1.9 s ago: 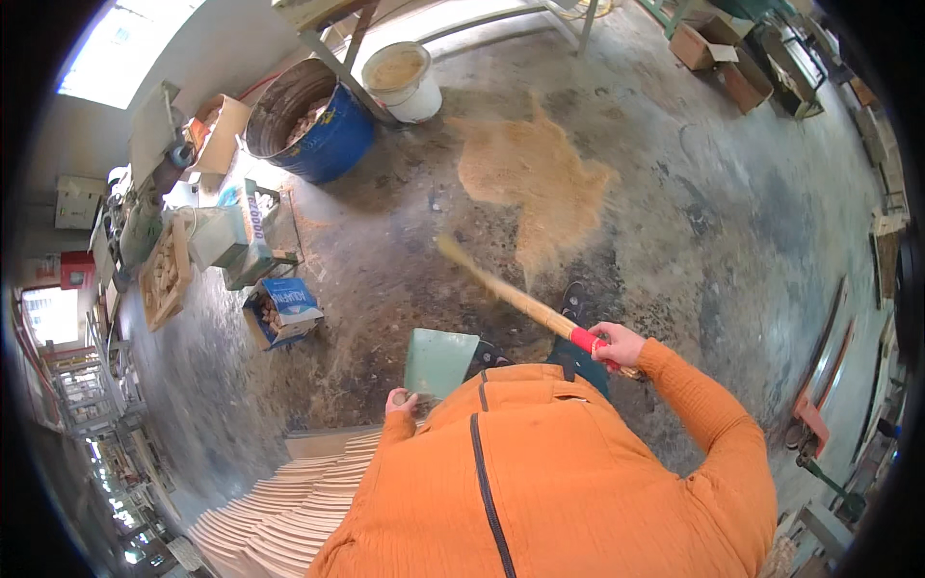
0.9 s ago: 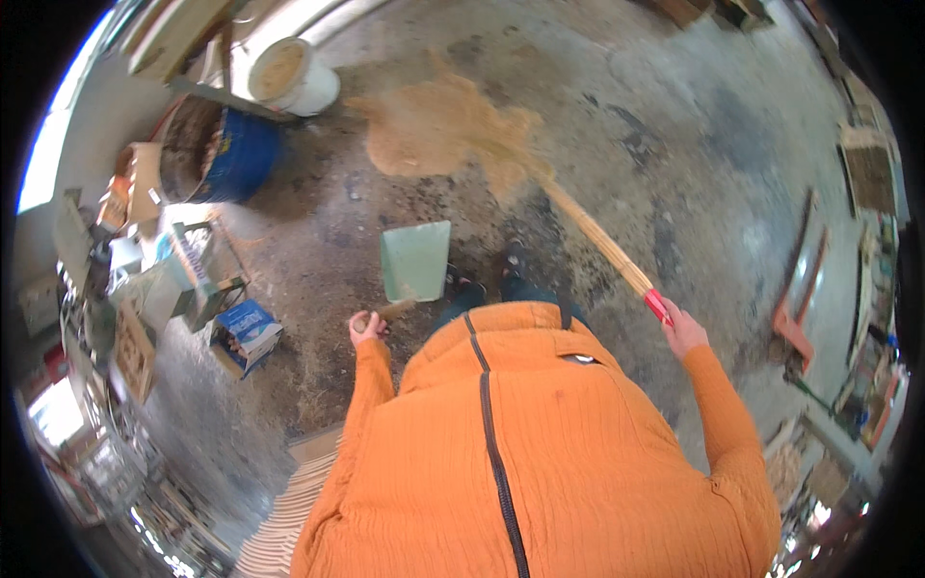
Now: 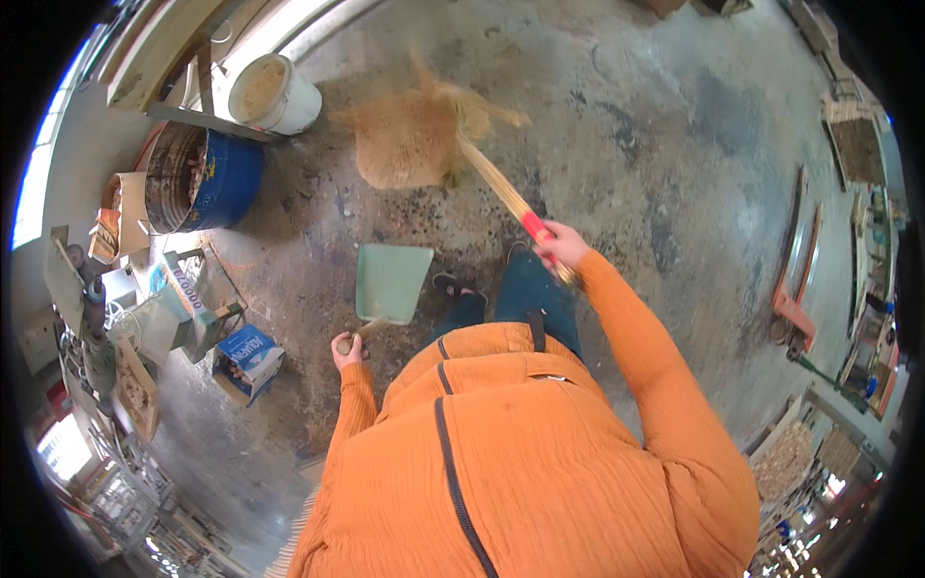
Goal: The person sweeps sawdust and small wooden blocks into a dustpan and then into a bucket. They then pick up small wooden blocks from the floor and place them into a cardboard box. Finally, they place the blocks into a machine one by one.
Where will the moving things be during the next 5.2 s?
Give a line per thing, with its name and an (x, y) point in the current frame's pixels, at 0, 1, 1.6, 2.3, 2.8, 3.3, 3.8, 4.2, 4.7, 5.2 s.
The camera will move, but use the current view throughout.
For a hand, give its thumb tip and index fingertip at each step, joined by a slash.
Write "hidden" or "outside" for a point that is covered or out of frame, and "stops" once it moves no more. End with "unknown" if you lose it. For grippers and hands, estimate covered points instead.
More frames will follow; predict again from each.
straw broom with red grip: (491, 175) (483, 59) (435, 25) (363, 3) (346, 88) (387, 46) (401, 38) (393, 84) (393, 124) (414, 41)
green dustpan with wooden handle: (390, 285) (395, 207) (368, 183) (384, 173) (442, 191) (425, 228) (378, 188) (375, 182) (377, 185) (393, 180)
pile of sawdust: (409, 140) (407, 67) (388, 91) (405, 109) (412, 136) (412, 136) (412, 136) (407, 143) (400, 151) (396, 154)
left hand: (357, 330)/(346, 329) (361, 271)/(346, 279) (340, 244)/(326, 249) (398, 232)/(381, 242) (469, 258)/(457, 270) (446, 250)/(435, 256) (403, 197)/(395, 202) (398, 191)/(391, 198) (395, 198)/(392, 207) (405, 203)/(402, 210)
right hand: (537, 250)/(533, 232) (568, 105)/(555, 91) (459, 51)/(457, 47) outside (370, 96)/(376, 96) (540, 23)/(515, 12) (478, 17)/(455, 12) (440, 54)/(418, 59) (452, 45)/(429, 61) (505, 5)/(476, 2)

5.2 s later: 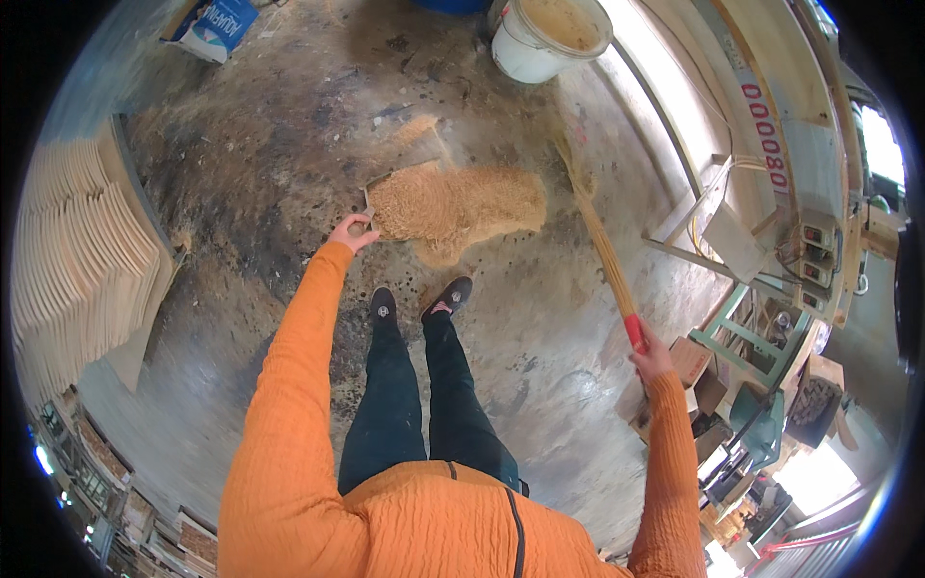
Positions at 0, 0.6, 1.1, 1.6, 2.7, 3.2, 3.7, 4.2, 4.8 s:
straw broom with red grip: (598, 234) (475, 256) (459, 279) (545, 277) (544, 564) (507, 567) (519, 566) (583, 555) (627, 539)
green dustpan with wooden handle: (405, 204) (409, 204) (400, 218) (427, 232) (617, 486) (639, 515) (654, 528) (686, 515) (712, 490)
pile of sawdust: (441, 205) (425, 202) (414, 218) (430, 205) (609, 400) (633, 470) (650, 497) (682, 488) (709, 467)
left hand: (373, 228)/(366, 220) (376, 237)/(370, 241) (362, 273)/(361, 280) (356, 309)/(354, 320) (593, 483)/(592, 490) (641, 504)/(641, 505) (661, 519)/(659, 519) (690, 508)/(691, 510) (704, 491)/(706, 484)
right hand: (632, 357)/(641, 318) (506, 369)/(515, 330) (523, 472)/(532, 425) (524, 440)/(547, 403) (508, 570)/(508, 565) (497, 565)/(490, 564) (524, 561)/(519, 559) (584, 552)/(578, 552) (623, 550)/(618, 548)

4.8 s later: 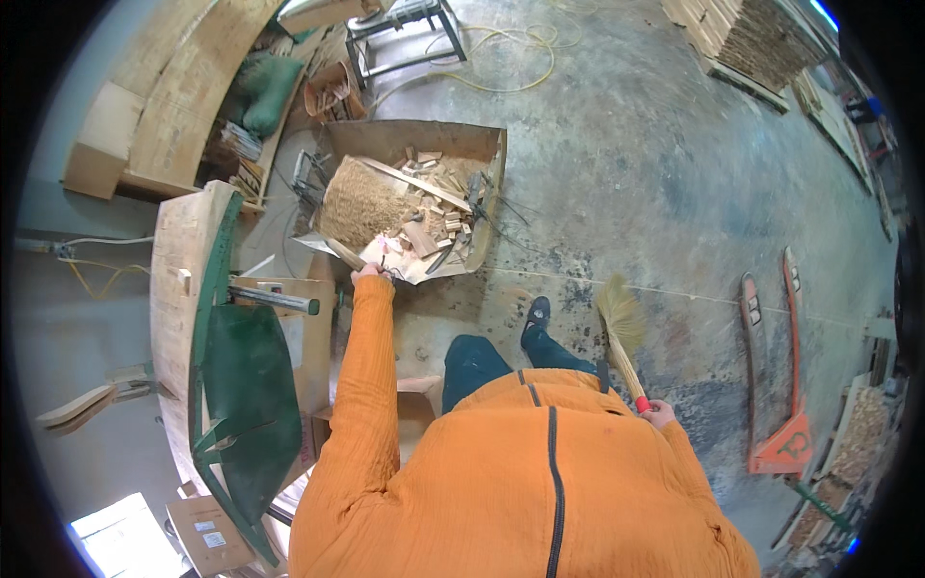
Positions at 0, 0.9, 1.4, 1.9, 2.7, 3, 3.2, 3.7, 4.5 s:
straw broom with red grip: (624, 364) (595, 220) (529, 124) (413, 226) (440, 535) (433, 563) (427, 573) outside outside
green dustpan with wooden handle: (357, 207) (356, 187) (399, 274) (462, 393) (539, 549) (543, 570) outside outside outside
pile of sawdust: (360, 202) (407, 205) (407, 205) (407, 205) hidden hidden hidden hidden hidden
left hand: (377, 265)/(367, 263) (367, 239)/(342, 225) (423, 317)/(426, 323) (536, 469)/(542, 470) outside outside outside outside outside
right hand: (641, 416)/(646, 400) (608, 303)/(619, 284) (607, 224)/(604, 195) (547, 279)/(526, 257) outside/(483, 567) outside outside outside outside

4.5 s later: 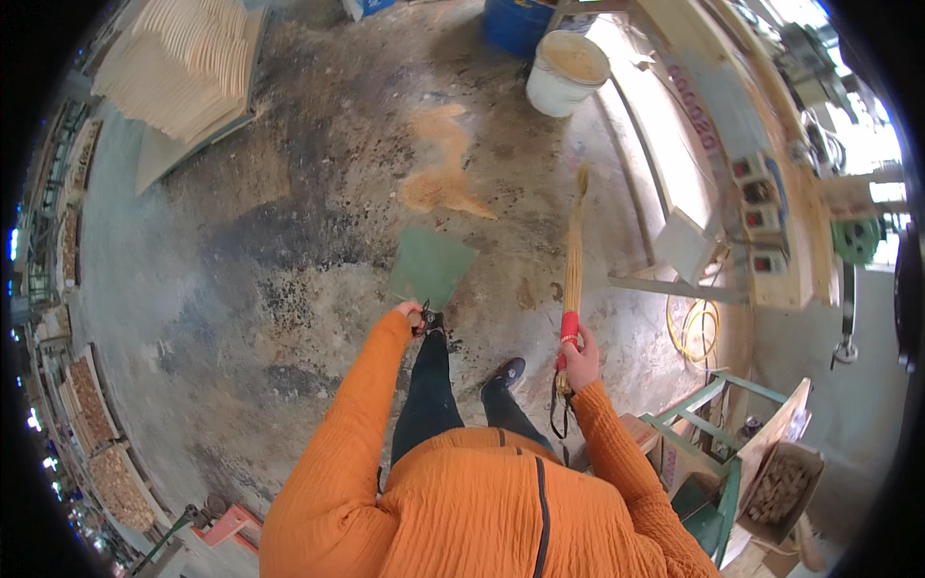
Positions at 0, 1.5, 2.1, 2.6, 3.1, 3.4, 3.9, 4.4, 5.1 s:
straw broom with red grip: (574, 260) (524, 190) stops
green dustpan with wooden handle: (431, 266) (434, 239) (434, 239) hidden hidden hidden hidden hidden hidden
stack of small wooden blocks: hidden hidden hidden hidden hidden (774, 478) (780, 456) (774, 481) (748, 485)
left hand: (424, 306)/(424, 315) (358, 302)/(361, 313) (441, 344)/(445, 331) (649, 459)/(655, 447) (756, 488)/(772, 482) (770, 483)/(780, 477) (782, 460)/(781, 459) (774, 478)/(772, 479) (749, 481)/(748, 475)
right hand: (564, 344)/(577, 323) (451, 298)/(458, 289) (546, 493)/(551, 491) (556, 497)/(555, 492) (709, 512)/(714, 510) (773, 504)/(781, 503) (779, 505)/(780, 505) (770, 491)/(771, 495) (743, 498)/(747, 500)

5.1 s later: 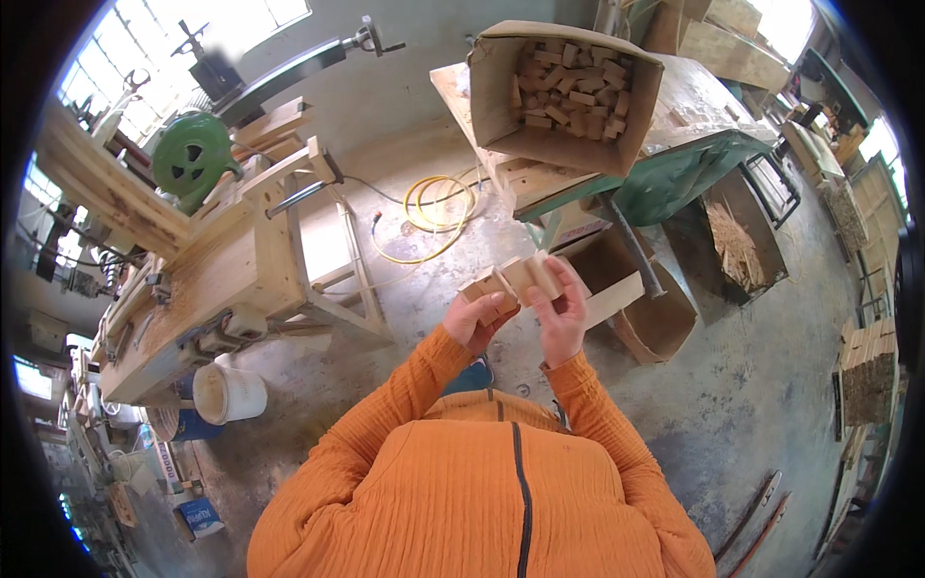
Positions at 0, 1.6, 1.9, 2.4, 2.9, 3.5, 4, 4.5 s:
stack of small wooden blocks: (512, 283) (237, 416) (275, 454) (326, 463) (317, 437) (208, 384) hidden hidden
left hand: (498, 295)/(503, 272) (216, 422)/(242, 395) (233, 414)/(281, 413) (293, 425)/(337, 424) (304, 442)/(318, 429) (229, 405)/(228, 389) (236, 428)/(237, 421) (231, 425)/(231, 420)
right hand: (533, 291)/(549, 261) (261, 442)/(229, 386) (303, 471)/(253, 426) (351, 485)/(307, 441) (330, 462)/(304, 412) (216, 403)/(178, 361) unknown

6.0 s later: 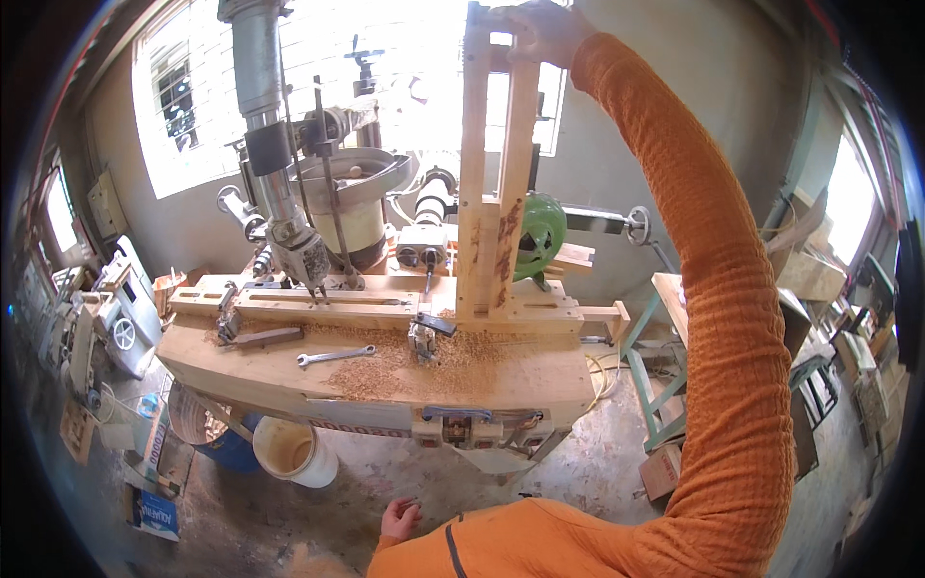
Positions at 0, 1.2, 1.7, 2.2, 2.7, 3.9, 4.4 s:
cardboard box of wooden blocks: (758, 332) (758, 332) (758, 332) (758, 332) (758, 333) (783, 327) (774, 329)
left hand: (414, 506)/(410, 499) (419, 533)/(413, 526) (491, 504)/(486, 506) (596, 492)/(588, 487) (597, 495)/(590, 493) (700, 423)/(698, 407) (717, 349)/(708, 319)
right hand: (511, 56)/(499, 18) (541, 71)/(541, 39) (718, 329)/(719, 326) (740, 349)/(743, 331) (730, 326)/(734, 308) (737, 334)/(738, 323) (727, 357)/(731, 345)

